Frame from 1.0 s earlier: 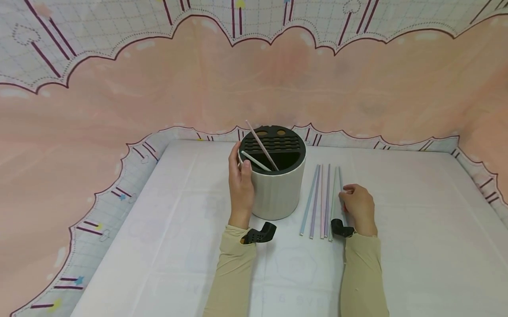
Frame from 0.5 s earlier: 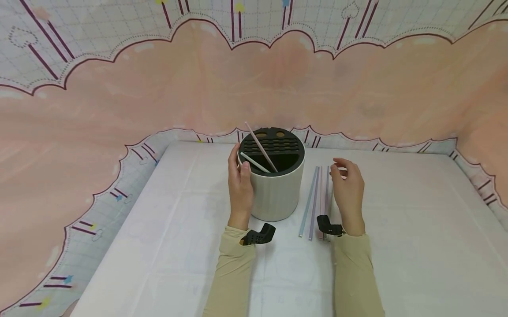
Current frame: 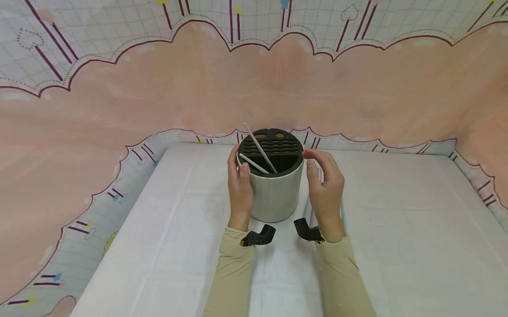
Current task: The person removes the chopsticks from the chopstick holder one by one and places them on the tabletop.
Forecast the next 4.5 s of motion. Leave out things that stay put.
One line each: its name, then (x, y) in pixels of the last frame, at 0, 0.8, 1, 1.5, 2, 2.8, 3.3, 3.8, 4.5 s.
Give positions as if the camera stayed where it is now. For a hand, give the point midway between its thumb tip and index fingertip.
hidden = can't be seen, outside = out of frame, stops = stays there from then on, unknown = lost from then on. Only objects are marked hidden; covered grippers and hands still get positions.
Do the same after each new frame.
pale green chopstick: (259, 167) (259, 167) (255, 168) (286, 162) (349, 153) (357, 165) (353, 177) (346, 198) (340, 210)
right hand: (302, 156) (259, 170) (258, 175) (272, 169) (334, 151) (356, 156) (352, 172) (345, 189) (344, 184)

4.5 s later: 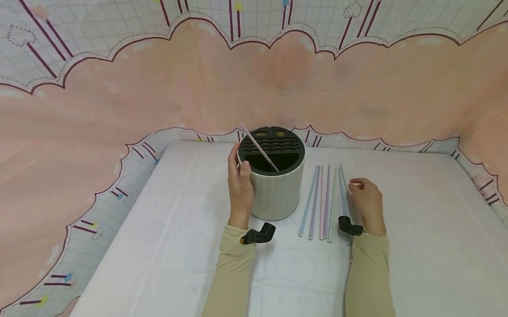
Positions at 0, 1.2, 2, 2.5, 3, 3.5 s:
pink chopstick: (263, 151) (263, 151) (263, 164) (321, 158) (374, 169) (368, 185)
right hand: (346, 181) (271, 168) (254, 177) (305, 164) (385, 155) (363, 175)

